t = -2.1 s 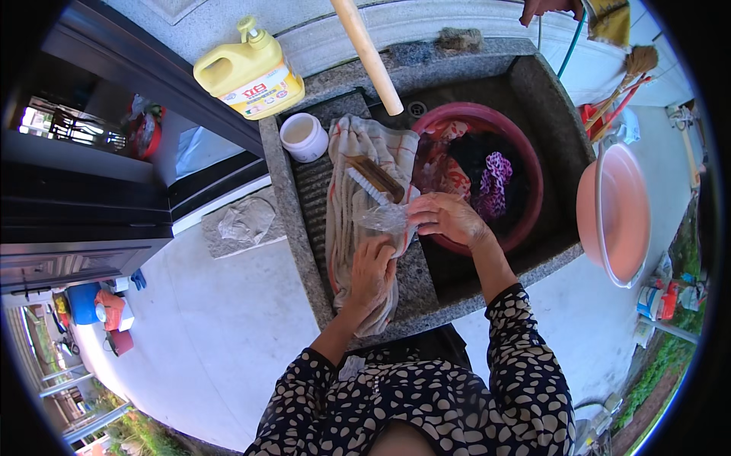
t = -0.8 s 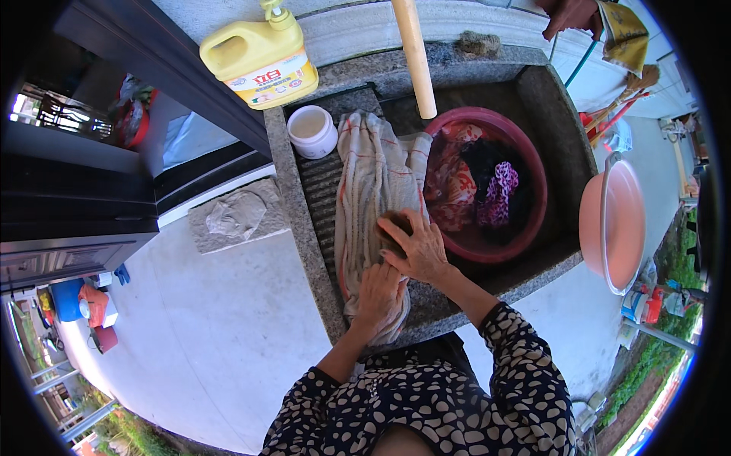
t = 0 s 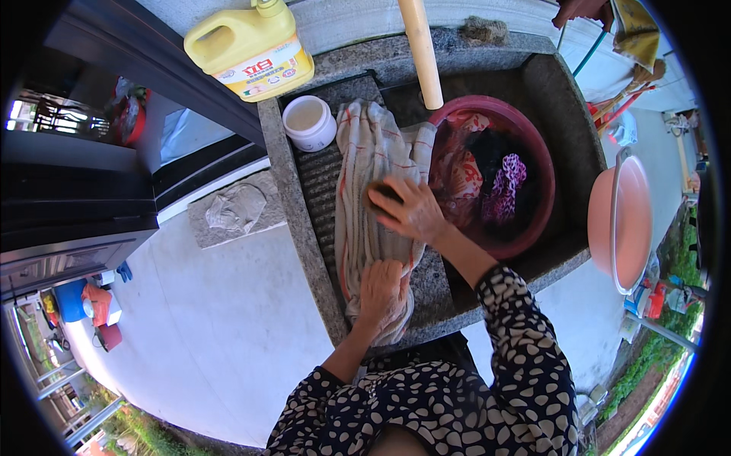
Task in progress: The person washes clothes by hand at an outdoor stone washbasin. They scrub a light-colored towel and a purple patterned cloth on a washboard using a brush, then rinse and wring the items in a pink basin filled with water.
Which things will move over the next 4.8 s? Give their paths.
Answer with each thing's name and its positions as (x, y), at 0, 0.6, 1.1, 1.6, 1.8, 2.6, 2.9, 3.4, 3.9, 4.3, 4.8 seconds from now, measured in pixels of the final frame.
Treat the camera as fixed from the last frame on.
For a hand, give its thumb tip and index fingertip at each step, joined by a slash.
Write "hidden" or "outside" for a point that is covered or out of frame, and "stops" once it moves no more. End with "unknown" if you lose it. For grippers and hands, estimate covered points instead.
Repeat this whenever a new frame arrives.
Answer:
wooden scrub brush: (387, 197) (397, 182) (388, 212) (395, 187) (388, 184) (388, 135) (388, 149) (360, 213) (360, 235) (359, 198) (364, 163)
left hand: (406, 275)/(400, 274) (403, 274)/(396, 271) (415, 280)/(408, 271) (426, 286)/(418, 250) (426, 300)/(425, 264) (423, 299)/(427, 267) (424, 302)/(429, 268) (421, 311)/(419, 276) (422, 310)/(417, 269) (422, 306)/(417, 267) (419, 303)/(414, 268)
right hand: (382, 218)/(374, 195) (386, 201)/(382, 177) (382, 229)/(373, 210) (391, 202)/(387, 177) (378, 199)/(372, 177) (377, 148)/(380, 128) (385, 166)/(381, 144) (366, 230)/(357, 210) (369, 242)/(357, 220) (367, 208)/(359, 186) (364, 175)/(361, 151)

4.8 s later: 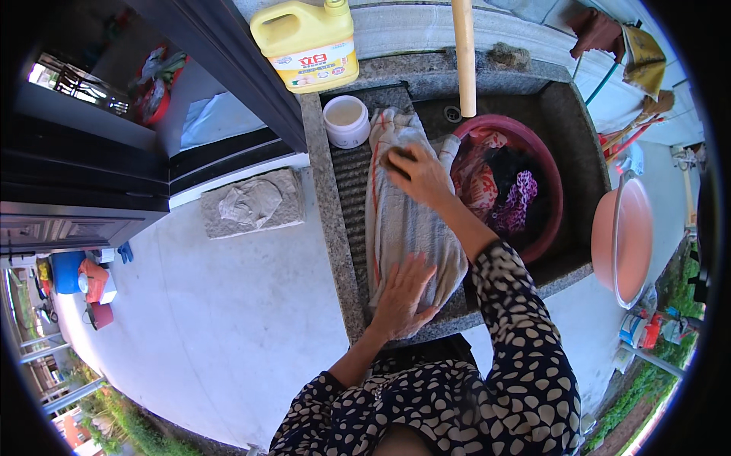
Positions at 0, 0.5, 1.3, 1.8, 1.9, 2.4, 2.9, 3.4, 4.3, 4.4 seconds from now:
wooden scrub brush: (400, 161) (418, 163) (415, 170) (415, 170) (415, 170) (416, 177) (408, 204) (399, 145) (370, 210) (381, 159)
left hand: (433, 303)/(432, 267) (433, 308)/(436, 301) (431, 309)/(434, 303) (401, 246)/(394, 224) (392, 241)/(387, 218) (395, 244)/(399, 234) (408, 269)/(408, 253) (409, 276)/(410, 269) (413, 292)/(416, 289) (417, 293)/(419, 293)
right hand: (391, 177)/(391, 154) (407, 177)/(408, 157) (465, 182)/(464, 177) (469, 197)/(454, 205) (462, 192)/(449, 198) (432, 194)/(437, 186) (392, 223)/(385, 192) (381, 155)/(388, 136) (364, 224)/(359, 197) (371, 172)/(373, 148)

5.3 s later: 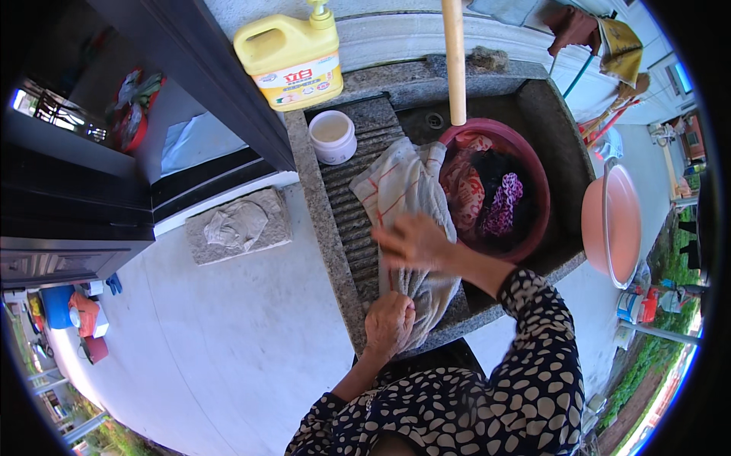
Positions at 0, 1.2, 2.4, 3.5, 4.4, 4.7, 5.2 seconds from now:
light towel with red stripes: (413, 237) (407, 239) (410, 255) (404, 265) (407, 293) (408, 265) (407, 264)
wooden scrub brush: (394, 239) (498, 164) stops
left hand: (408, 308)/(408, 309) (361, 241)/(359, 230) (389, 245)/(366, 217) (408, 268)/(399, 236) (411, 264)/(388, 232) (412, 256)/(380, 226) (416, 254)/(381, 227)
right hand: (386, 257)/(376, 232) (449, 168)/(454, 144) (397, 179)/(402, 165) (382, 178)/(387, 172) (385, 229)/(392, 225) (383, 187)/(391, 180) (377, 174)/(386, 169)

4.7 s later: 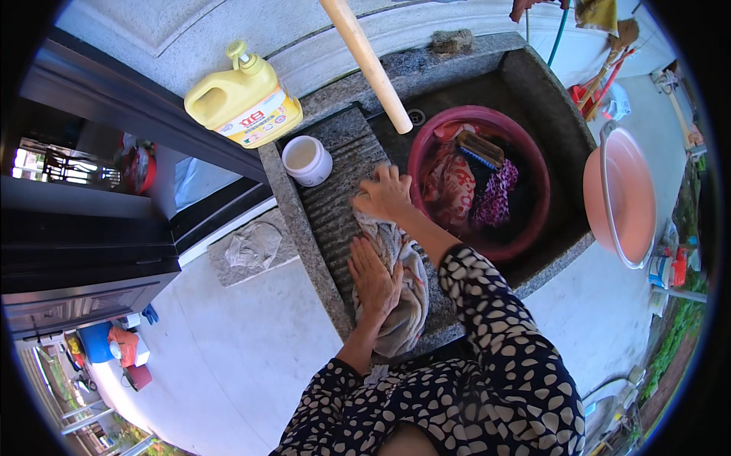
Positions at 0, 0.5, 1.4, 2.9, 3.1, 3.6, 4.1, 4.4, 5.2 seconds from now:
light towel with red stripes: (396, 271) (396, 270) (399, 252) (404, 273) (412, 276) (408, 279) (401, 271) (404, 273) (394, 283)
left hand: (400, 261)/(363, 238) (403, 259)/(366, 239) (397, 272)/(368, 253) (391, 266)/(351, 250) (401, 271)/(366, 250) (398, 271)/(367, 248) (395, 266)/(367, 245) (397, 270)/(370, 246) (385, 224)/(379, 232)
right hand: (359, 200)/(367, 191) (353, 189)/(362, 181) (420, 183)/(423, 171) (362, 242)/(372, 237) (373, 259)/(384, 258) (376, 269)/(384, 262) (366, 244)/(375, 236) (359, 224)/(371, 220) (390, 229)/(400, 232)

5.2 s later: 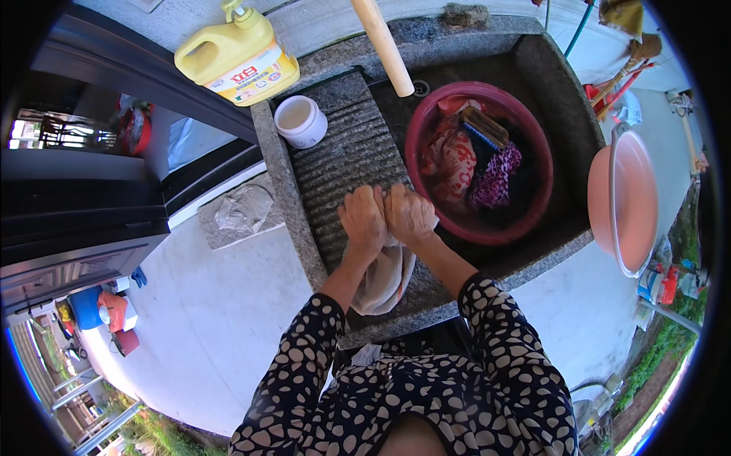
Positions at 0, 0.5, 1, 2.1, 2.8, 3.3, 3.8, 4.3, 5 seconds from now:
light towel with red stripes: (384, 253) (382, 274) (383, 268) (380, 253) (380, 255) (378, 248) (397, 220) (397, 225) (427, 214)
left hand: (380, 190)/(373, 199) (377, 223)/(376, 233) (371, 206)/(371, 208) (364, 175)/(360, 186) (367, 197)/(363, 212) (368, 215)/(347, 199) (419, 250)/(398, 204) (422, 253)/(399, 205) (410, 261)/(414, 238)
right hand: (384, 197)/(395, 201) (383, 237)/(389, 233) (383, 220)/(390, 216) (376, 199)/(384, 196) (376, 215)/(383, 213) (398, 215)/(398, 202) (428, 174)/(426, 151) (419, 183)/(413, 169) (464, 142)/(450, 128)

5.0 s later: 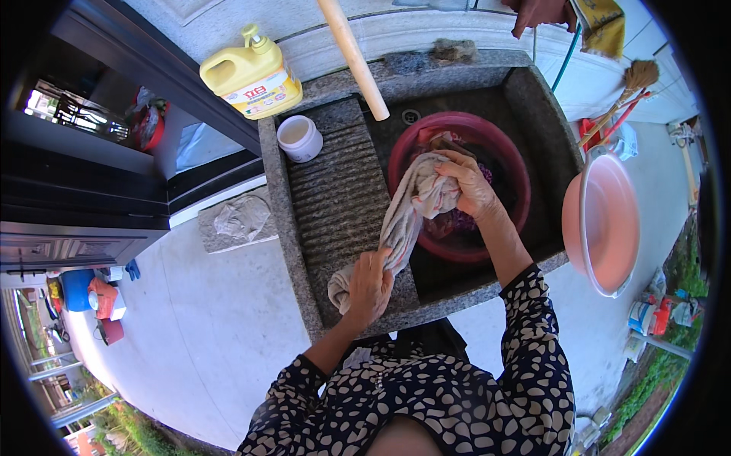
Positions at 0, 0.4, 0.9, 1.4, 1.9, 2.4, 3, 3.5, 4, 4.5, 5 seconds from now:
light towel with red stripes: (400, 228) (376, 241) (365, 268) (366, 259) (364, 261) (367, 267) (376, 264) (373, 263) (377, 252) (385, 245) (421, 213)
left hand: (384, 271)/(387, 249) (376, 283)/(369, 261) (371, 228)/(368, 220) (360, 199)/(359, 197) (356, 197)/(353, 198) (357, 216)/(354, 225) (390, 282)/(347, 244) (387, 274)/(355, 239) (387, 272)/(358, 238) (382, 287)/(359, 250) (356, 209)/(367, 186)
right hand: (436, 164)/(426, 152) (385, 184)/(381, 175) (368, 226)/(371, 223) (363, 191)/(371, 192) (363, 196)/(368, 196) (357, 229)/(365, 231) (355, 247)/(362, 239) (354, 246)/(360, 233) (355, 203)/(354, 195) (398, 185)/(405, 183) (480, 224)/(477, 218)

